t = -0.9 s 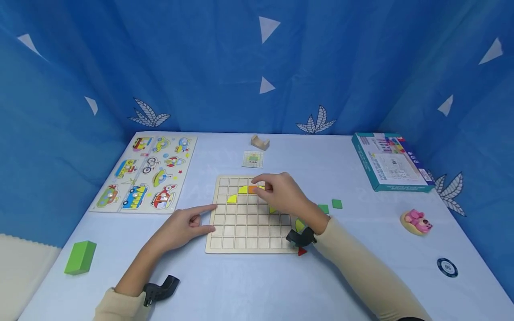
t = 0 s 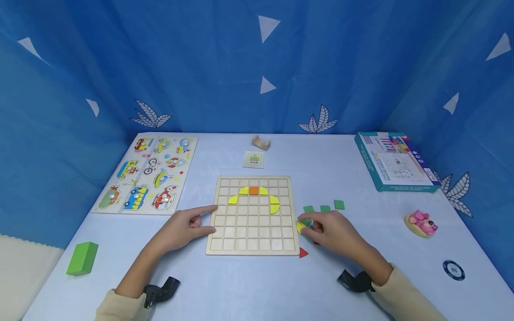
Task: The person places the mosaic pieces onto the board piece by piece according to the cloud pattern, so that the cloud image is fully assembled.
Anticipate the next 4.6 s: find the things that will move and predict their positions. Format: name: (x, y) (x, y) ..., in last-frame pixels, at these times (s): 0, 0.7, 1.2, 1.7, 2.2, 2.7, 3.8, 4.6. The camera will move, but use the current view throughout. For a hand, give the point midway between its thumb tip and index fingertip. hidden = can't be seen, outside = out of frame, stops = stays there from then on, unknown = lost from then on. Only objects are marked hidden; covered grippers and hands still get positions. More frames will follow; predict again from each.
yellow quarter-circle tile: (300, 227) (302, 227) (304, 232) (304, 231) (284, 223) (247, 217) (231, 209) (231, 208)
right hand: (300, 230) (298, 232) (303, 237) (307, 238) (287, 230) (248, 221) (232, 213) (233, 213)

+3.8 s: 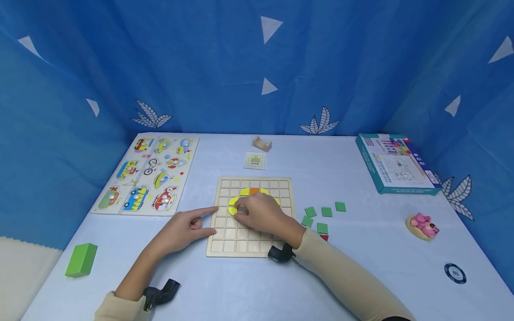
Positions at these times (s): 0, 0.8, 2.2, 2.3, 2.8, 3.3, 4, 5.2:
green square tile: (341, 207) (341, 207) (341, 207) (340, 207) (340, 206) (341, 205) (315, 203) (251, 201)
right hand: (233, 214) (234, 215) (340, 215) (343, 213) (345, 211) (345, 209) (317, 207) (251, 202)

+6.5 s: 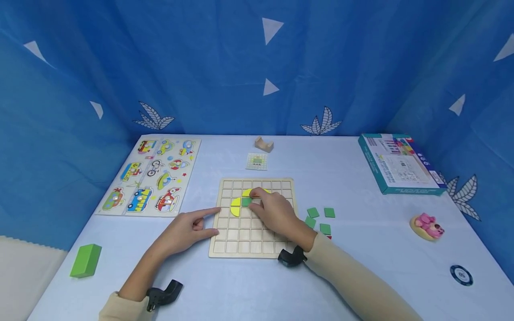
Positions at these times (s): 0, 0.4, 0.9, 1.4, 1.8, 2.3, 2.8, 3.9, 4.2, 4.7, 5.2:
green square tile: (329, 212) (329, 212) (329, 212) (329, 212) (329, 212) (329, 211) (329, 210) (285, 205) (271, 206) (257, 201) (256, 201)
right hand: (248, 202) (253, 206) (264, 205) (320, 210) (334, 212) (334, 215) (334, 213) (287, 209) (271, 209) (256, 202) (256, 203)

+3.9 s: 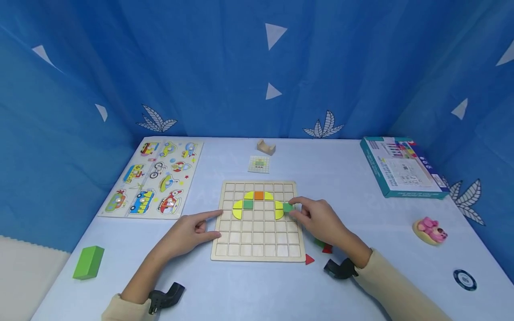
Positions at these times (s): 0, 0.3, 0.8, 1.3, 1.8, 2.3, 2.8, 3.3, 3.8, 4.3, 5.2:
green square tile: (288, 208) (273, 208) (260, 203) stops
green square tile: (315, 215) (315, 215) (315, 215) (315, 215) (315, 215) (315, 215) (315, 215) (315, 215) (315, 216) (315, 214) (303, 205)
right hand: (289, 212) (274, 211) (259, 204) (258, 205) (258, 205) (273, 204) (316, 215) (320, 218) (318, 218) (319, 218) (306, 209)

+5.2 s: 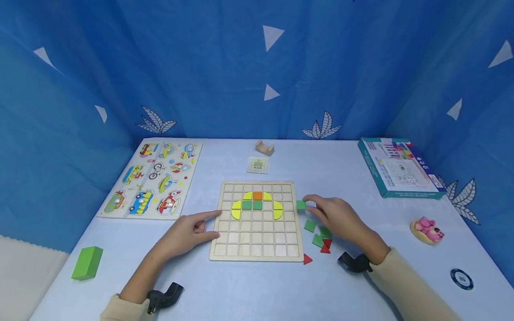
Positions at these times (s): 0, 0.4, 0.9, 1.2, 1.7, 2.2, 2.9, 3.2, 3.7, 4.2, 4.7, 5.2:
green square tile: (301, 205) (283, 203) (271, 203) stops
right hand: (305, 209) (287, 204) (273, 204) (270, 206) (269, 206) (286, 201) (311, 228) (310, 229) (309, 229) (310, 227) (305, 231) (304, 231)

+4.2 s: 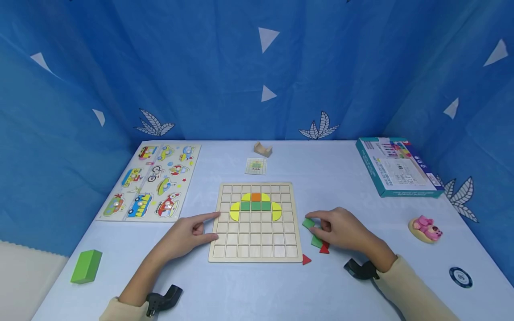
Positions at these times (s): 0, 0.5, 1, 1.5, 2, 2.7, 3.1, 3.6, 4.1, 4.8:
green square tile: (308, 224) (305, 226) (305, 226) (292, 224) (265, 221) (253, 216) (245, 213) stops
right hand: (308, 228) (303, 231) (302, 231) (288, 229) (261, 226) (247, 220) (239, 218) (240, 219) (255, 217) (319, 232)

